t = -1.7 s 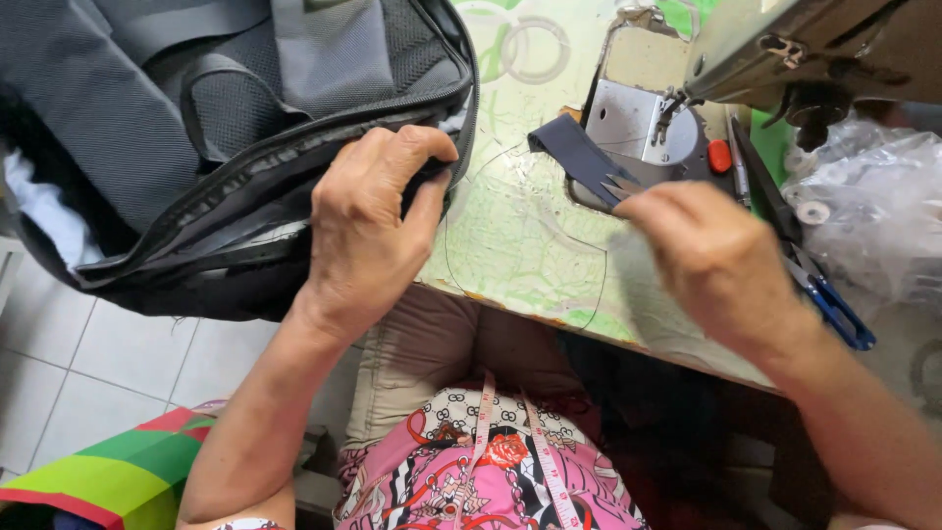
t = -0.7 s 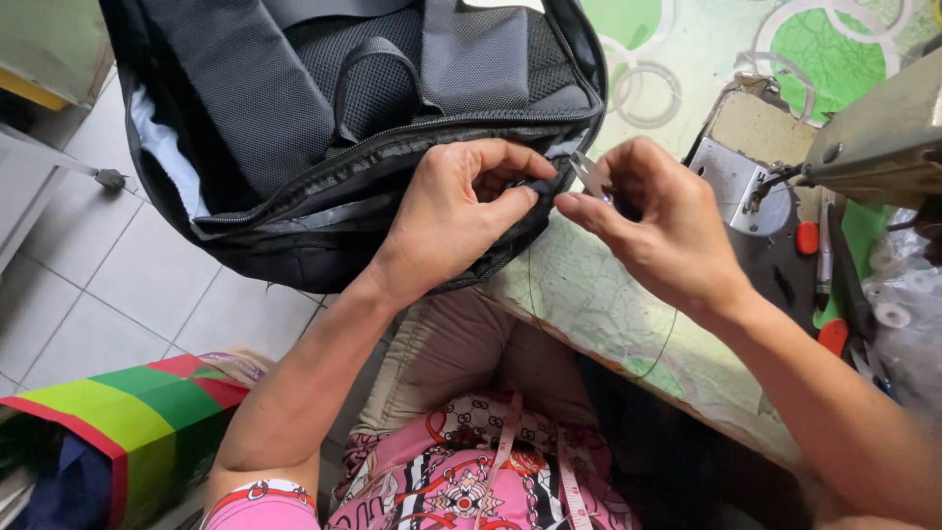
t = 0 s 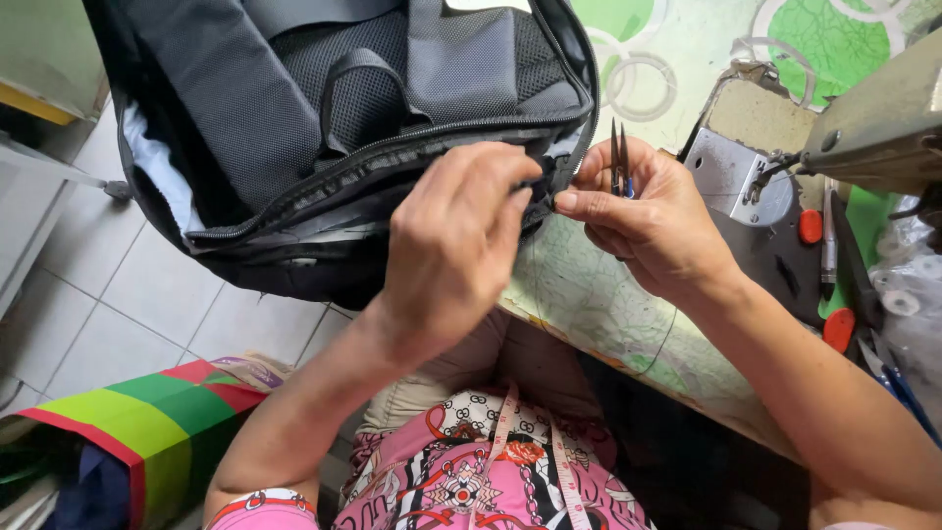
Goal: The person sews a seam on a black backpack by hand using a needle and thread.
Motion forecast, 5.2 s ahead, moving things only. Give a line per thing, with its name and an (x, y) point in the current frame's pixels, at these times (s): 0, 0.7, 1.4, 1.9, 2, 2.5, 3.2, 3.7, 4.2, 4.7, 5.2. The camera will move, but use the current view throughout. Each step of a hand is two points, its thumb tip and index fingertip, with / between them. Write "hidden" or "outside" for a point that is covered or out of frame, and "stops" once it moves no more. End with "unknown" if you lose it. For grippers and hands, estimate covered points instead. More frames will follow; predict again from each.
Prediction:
black backpack: (350, 125) (374, 114) (373, 126) (368, 132) (366, 131) (370, 133) (369, 133) (434, 105) (440, 116) (379, 108) (351, 116)
blue thread snips: (621, 169) (631, 171) (561, 204) (546, 210) (542, 219) (540, 223) (541, 244) (554, 247) (739, 270) (894, 289) (894, 289)
blue thread snips: (892, 380) (892, 380) (892, 380) (892, 380) (892, 380) (892, 380) (892, 380) (892, 380) (902, 385) (911, 390) (921, 396)
left hand: (526, 192)/(535, 177) (530, 176)/(535, 166) (525, 181)/(535, 160) (529, 183)/(535, 164) (529, 184)/(535, 163) (531, 187)/(538, 166) (532, 191)/(539, 168) (526, 194)/(536, 171) (508, 175)/(515, 161) (514, 166)/(524, 159) (521, 166)/(533, 162)
right hand: (561, 200)/(591, 180) (583, 181)/(607, 182) (556, 210)/(575, 208) (547, 211)/(568, 225) (551, 213)/(566, 224) (540, 229)/(562, 231) (543, 249)/(561, 250) (552, 263)/(557, 264) (838, 291)/(801, 242) (861, 359)/(886, 329) outside/(934, 330)

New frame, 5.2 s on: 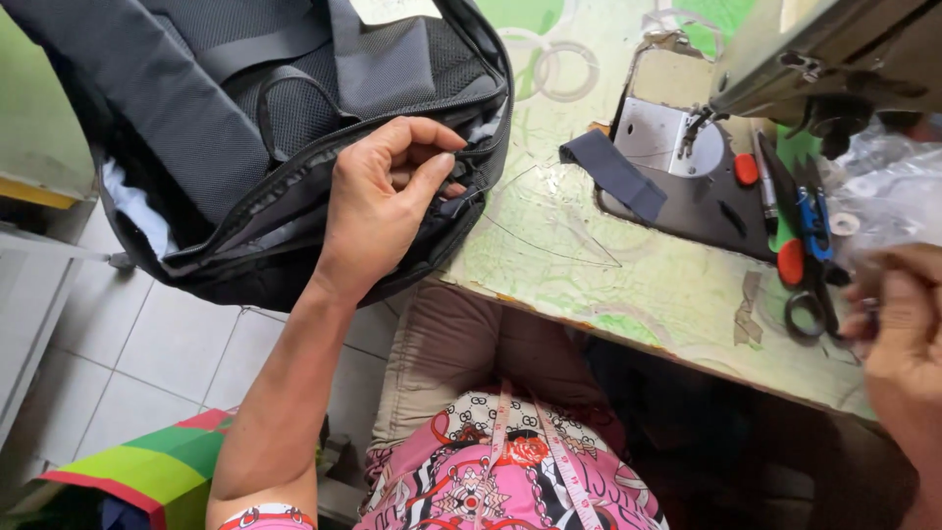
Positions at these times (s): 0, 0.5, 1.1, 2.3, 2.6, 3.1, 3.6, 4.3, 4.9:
black backpack: (280, 130) (290, 133) (303, 134) (301, 132) (296, 138) (294, 138) (299, 152) stops
blue thread snips: (871, 312) (499, 178) (474, 176) (680, 217) stops
needle with black thread: (559, 253) (559, 253) hidden (508, 276) (524, 244) (594, 247) (652, 277) (619, 312) (598, 349)
left hand: (449, 156)/(459, 150) (453, 158)/(458, 155) (454, 158)/(459, 154) (457, 181)/(473, 162) (477, 218)/(484, 160) (434, 180)/(454, 150) (521, 279)/(555, 247) (596, 364)/(607, 329) (510, 364)/(525, 367)
right hand: (900, 265)/(874, 250) (512, 177)/(520, 169) (495, 172)/(495, 173) (520, 279)/(524, 272) (567, 272)/(568, 281) (708, 296)/(683, 298) (745, 342)/(710, 319) (635, 298)/(648, 296) (703, 349)/(705, 342)

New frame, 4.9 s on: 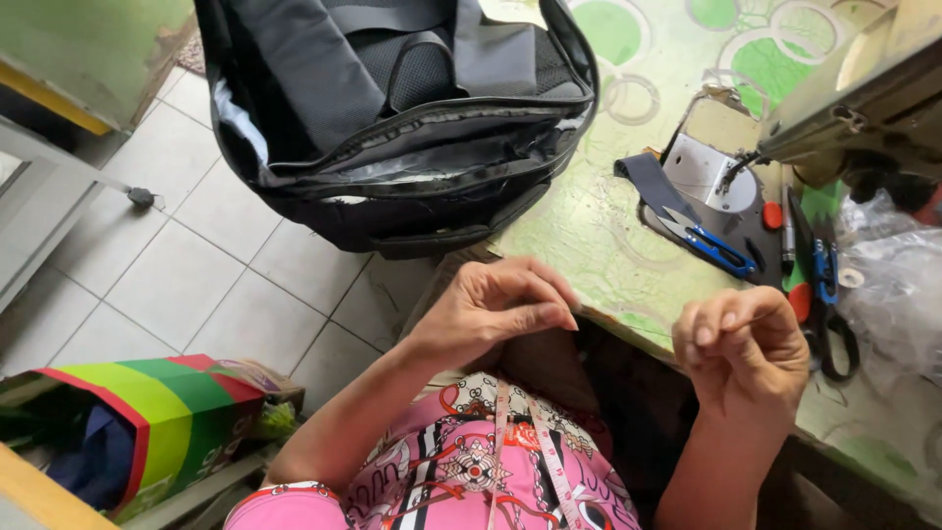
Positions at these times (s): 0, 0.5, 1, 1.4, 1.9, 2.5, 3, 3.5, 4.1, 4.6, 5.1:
needle with black thread: (633, 327) (591, 285) (585, 304) (552, 294) (552, 288) (551, 287) (554, 305) (567, 297) (577, 306) (658, 286) (734, 269)
left hand: (562, 316)/(572, 324) (450, 247)/(459, 244) (424, 240)/(421, 259) (538, 282)/(540, 248) (543, 281)/(539, 247) (544, 292)/(542, 288) (545, 297)/(544, 297) (565, 303)/(562, 296) (570, 307)/(576, 309) (527, 309)/(525, 307) (526, 179)/(551, 167)
right hand: (732, 333)/(733, 329) (715, 314)/(709, 311) (719, 301)/(716, 300) (579, 313)/(583, 300) (556, 318)/(560, 282) (566, 294)/(565, 284) (567, 315)/(563, 306) (569, 315)/(568, 299) (575, 308)/(579, 301) unknown

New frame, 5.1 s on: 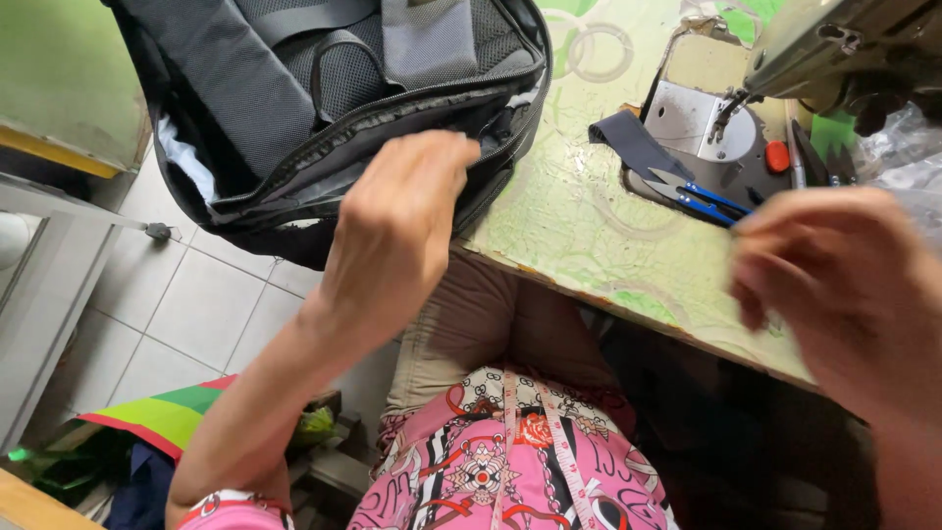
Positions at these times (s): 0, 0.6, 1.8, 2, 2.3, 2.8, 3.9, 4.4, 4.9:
needle with black thread: (714, 236) (552, 218) (554, 224) (554, 225) (555, 225) (554, 225) (555, 194) (540, 188) (541, 187)
left hand: (452, 181)/(476, 163) (487, 163)/(482, 112) (499, 131)/(488, 127) (495, 130)/(490, 123) (480, 130)/(499, 143) (499, 158)/(494, 139) (481, 148)/(487, 123) (482, 151)/(486, 132) (481, 147)/(479, 125)
right hand: (764, 256)/(774, 223) (513, 135)/(546, 161) (522, 155)/(539, 159) (517, 155)/(538, 163) (516, 159)/(532, 161) (512, 157)/(529, 161) (498, 93)/(507, 83) (487, 65)/(499, 49) (535, 53)/(527, 69)

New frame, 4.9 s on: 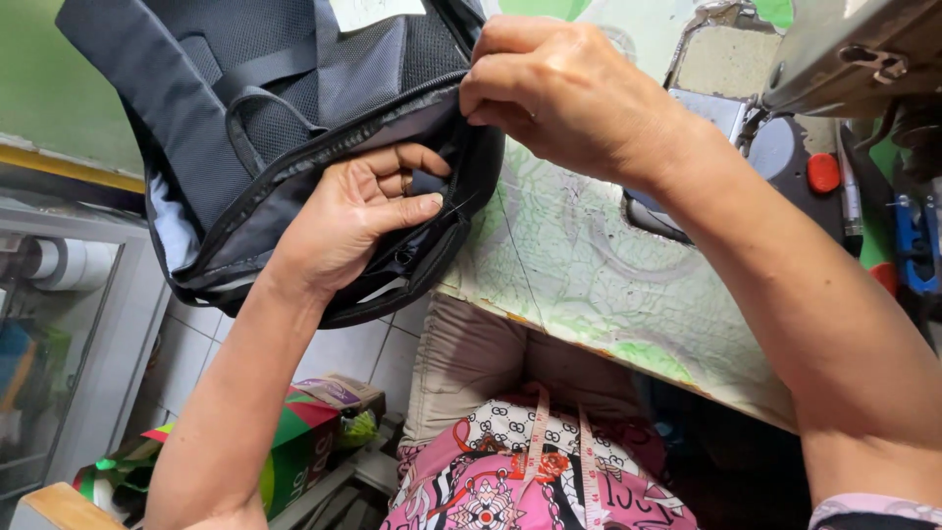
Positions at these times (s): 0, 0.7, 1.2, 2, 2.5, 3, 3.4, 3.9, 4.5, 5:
black backpack: (302, 147) (310, 137) (297, 133) (282, 158) (287, 169) (288, 174) stops
needle with black thread: (515, 243) (530, 227) (529, 228) (512, 236) (503, 241) (498, 267) (507, 255) stops
left hand: (444, 206)/(442, 180) (445, 207)/(461, 170) (446, 207)/(441, 173) (436, 210)/(410, 169) (437, 212)/(408, 176) (439, 219)/(408, 176) (436, 218)/(411, 170) (436, 222)/(436, 173) (423, 217)/(443, 190) (429, 228)/(441, 185)
right hand: (495, 98)/(485, 119) (465, 120)/(475, 101) (495, 89)/(478, 102) (498, 133)/(465, 156) (488, 136)/(462, 165) (440, 165)/(470, 184) (481, 132)/(458, 174) (470, 167)/(475, 182) (471, 177)/(465, 188) (477, 180)/(475, 185)

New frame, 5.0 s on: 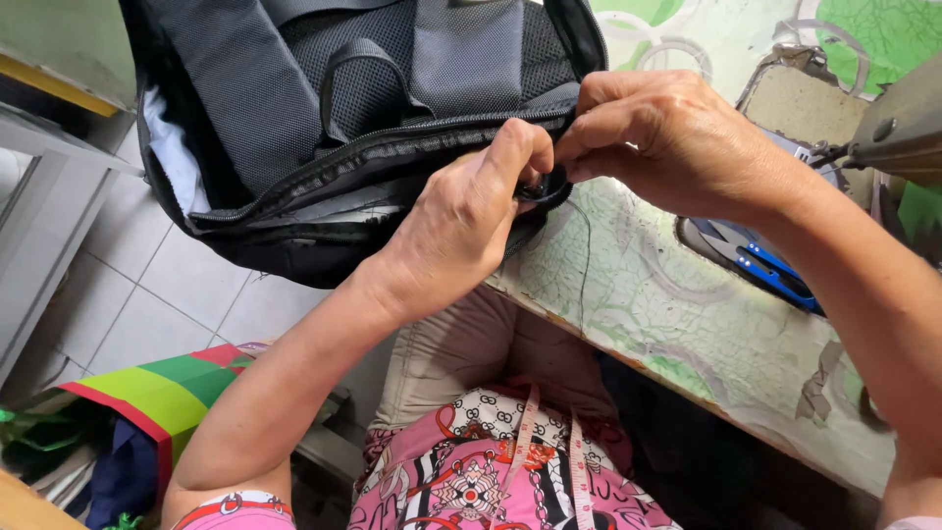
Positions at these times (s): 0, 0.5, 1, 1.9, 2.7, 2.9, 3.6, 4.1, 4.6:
black backpack: (365, 121) (362, 120) (360, 120) (352, 130) (345, 134) (341, 134) (353, 147) (364, 144) (366, 143)
needle with black thread: (587, 250) (587, 249) (586, 252) (518, 268) (710, 273) (673, 263) (634, 345) stops
left hand: (499, 209)/(541, 167) (497, 199)/(520, 180) (504, 202)/(514, 166) (520, 208)/(498, 165) (506, 210)/(498, 176) (502, 214)/(501, 169) (480, 263)/(459, 216) (442, 234)/(454, 232) (460, 195)/(463, 228)
right hand: (560, 168)/(557, 173) (562, 169)/(554, 180) (597, 136)/(562, 170) (513, 303)/(508, 300) (871, 363)/(856, 354) (829, 327)/(817, 332) (543, 210)/(521, 165) (534, 194)/(535, 182) (541, 195)/(550, 182)

